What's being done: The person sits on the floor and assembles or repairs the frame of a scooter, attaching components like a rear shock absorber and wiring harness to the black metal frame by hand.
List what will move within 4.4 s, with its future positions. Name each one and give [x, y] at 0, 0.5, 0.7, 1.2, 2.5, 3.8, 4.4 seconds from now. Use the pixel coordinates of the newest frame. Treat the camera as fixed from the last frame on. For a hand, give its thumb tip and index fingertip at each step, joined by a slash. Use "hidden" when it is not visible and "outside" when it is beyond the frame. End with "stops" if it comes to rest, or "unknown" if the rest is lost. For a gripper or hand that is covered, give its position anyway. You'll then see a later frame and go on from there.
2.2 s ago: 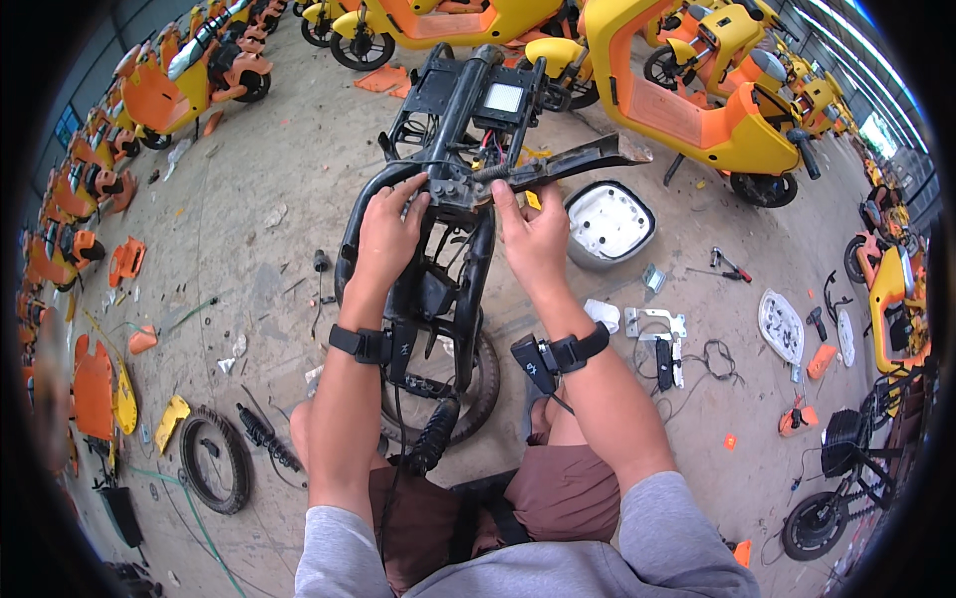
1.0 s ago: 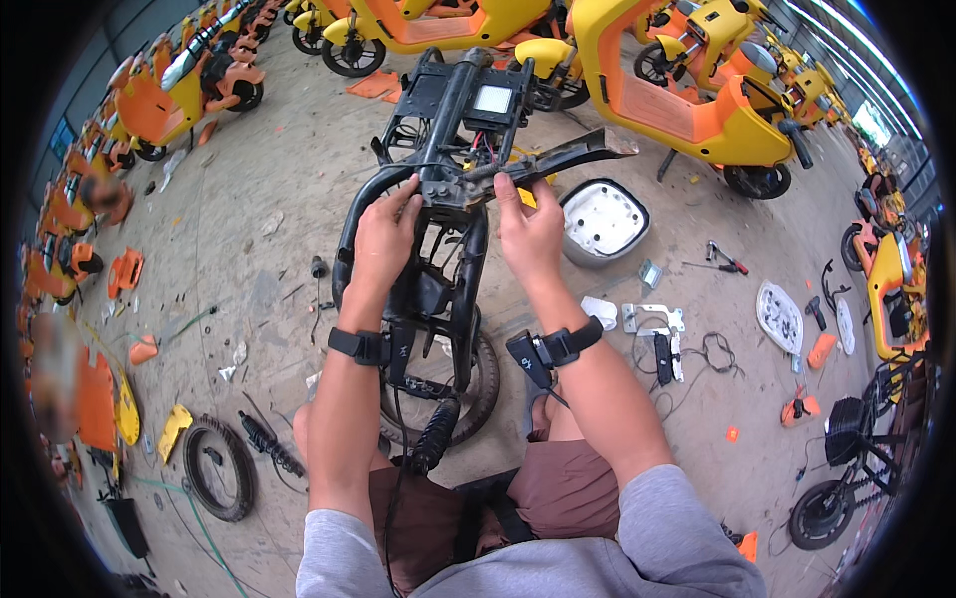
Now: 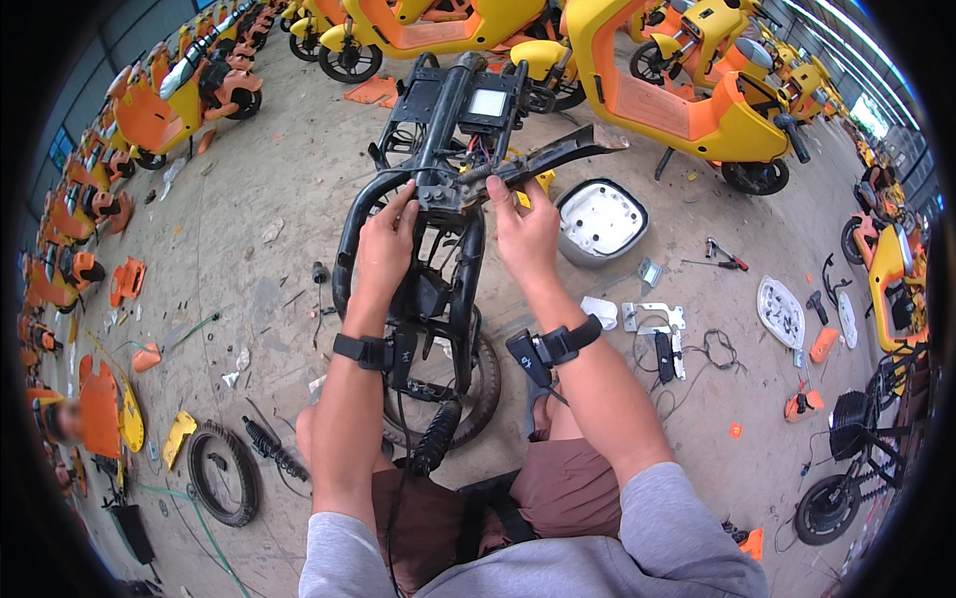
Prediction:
black kickstand with spring: [538, 160] [532, 156] [535, 155] [517, 162] [548, 152] stops
left hand: [414, 207]/[408, 187] [414, 204]/[410, 184] [415, 204]/[411, 184] [354, 263]/[353, 243] [434, 508]/[426, 502] [368, 545]/[361, 543] [356, 538]/[350, 536]
right hand: [493, 180]/[498, 180] [487, 178]/[494, 178] [488, 178]/[495, 177] [481, 177]/[488, 192] [682, 301]/[680, 287] [610, 485]/[620, 481] [602, 493]/[613, 494]

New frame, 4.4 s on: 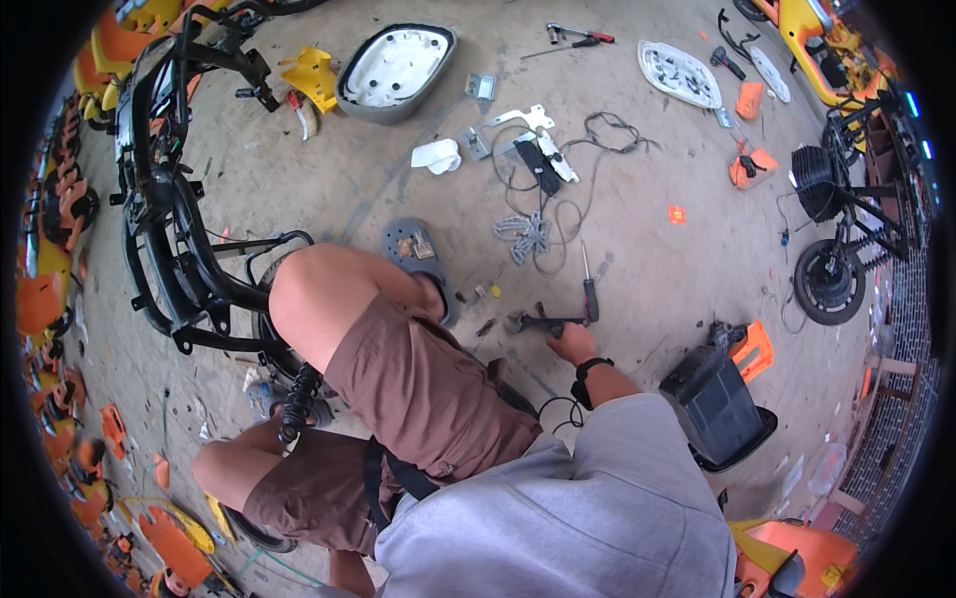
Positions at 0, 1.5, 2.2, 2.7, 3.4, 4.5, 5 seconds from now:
metal combination wrench: [562, 321] hidden [472, 192] [170, 311] [133, 266] [157, 276] [160, 279]
black kickstand with spring: [221, 60] [221, 60] [221, 60] [221, 60] [238, 84] stops
left hand: [355, 502]/[351, 503] outside [208, 429]/[235, 422] [142, 300]/[158, 287] [126, 235]/[145, 269] [138, 232]/[158, 269] [133, 232]/[155, 252]
right hand: [549, 342]/[563, 336] [576, 327]/[556, 304] [496, 228]/[485, 234] [165, 298]/[176, 312] [160, 146]/[174, 114] [148, 133]/[167, 108] [151, 142]/[166, 128]

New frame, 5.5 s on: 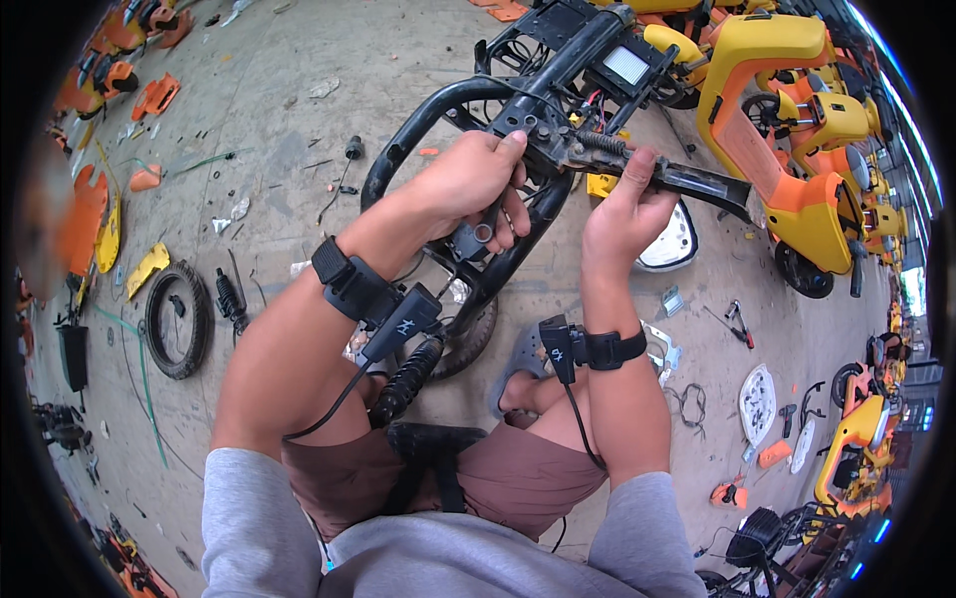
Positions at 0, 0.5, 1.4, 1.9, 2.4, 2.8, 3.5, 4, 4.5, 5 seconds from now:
metal combination wrench: [496, 197] [496, 185] [497, 163] [511, 205] [551, 194] [490, 165] [497, 188] [538, 199] [520, 191] [534, 197]
left hand: [521, 134]/[516, 178] [502, 108]/[497, 138] [489, 166]/[506, 147] [529, 173]/[529, 204] [549, 155]/[556, 182] [505, 150]/[493, 181] [515, 147]/[511, 177] [543, 163]/[543, 193] [537, 162]/[538, 189] [491, 109]/[475, 120]

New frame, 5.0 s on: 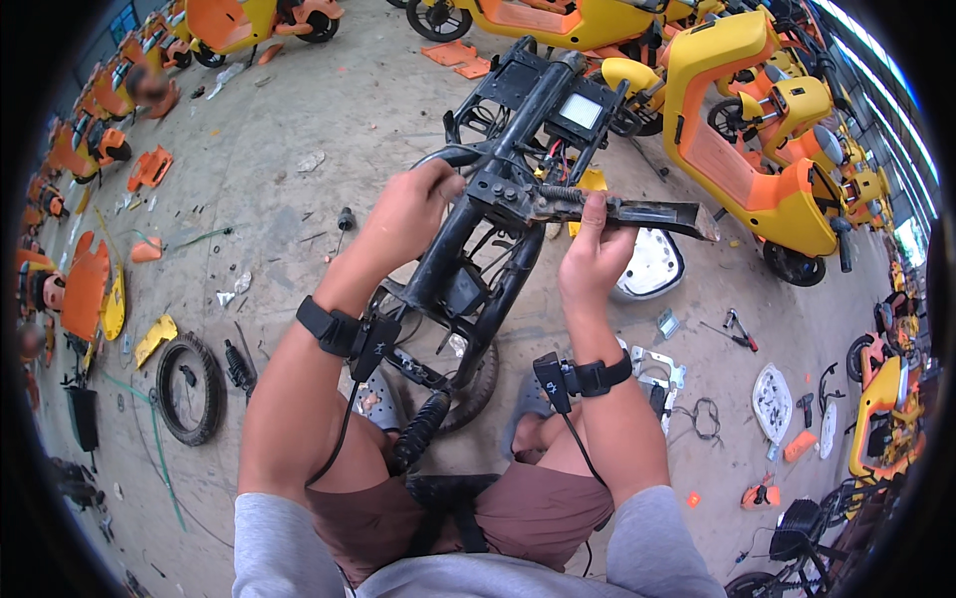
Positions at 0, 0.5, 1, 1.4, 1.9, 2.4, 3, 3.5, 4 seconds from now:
metal combination wrench: [509, 250] [522, 253] [497, 251] [460, 190] [509, 251] [520, 246] [461, 192] [520, 253] [463, 217]
left hand: [460, 177]/[449, 188] [519, 219]/[527, 237] [502, 222]/[506, 241] [462, 193]/[451, 194] [507, 220]/[510, 238] [520, 216]/[523, 234] [460, 183]/[447, 184] [522, 224]/[526, 248] [478, 208]/[457, 234]

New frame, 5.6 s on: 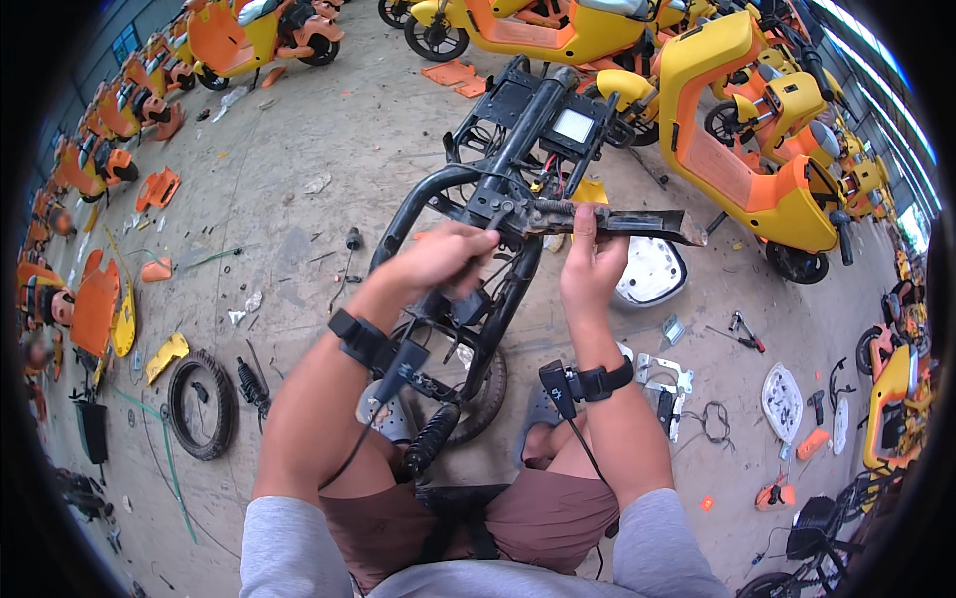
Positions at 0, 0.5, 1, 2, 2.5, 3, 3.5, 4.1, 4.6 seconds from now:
metal combination wrench: [484, 247] [471, 252] [528, 266] [461, 232] [516, 262] [495, 259] [417, 209] [509, 266] [509, 265]
left hand: [494, 229]/[482, 259] [474, 203]/[482, 220] [517, 228]/[527, 249] [474, 221]/[469, 242] [514, 225]/[523, 250] [508, 222]/[503, 252] [434, 167]/[453, 196] [503, 220]/[520, 249] [508, 226]/[521, 253]

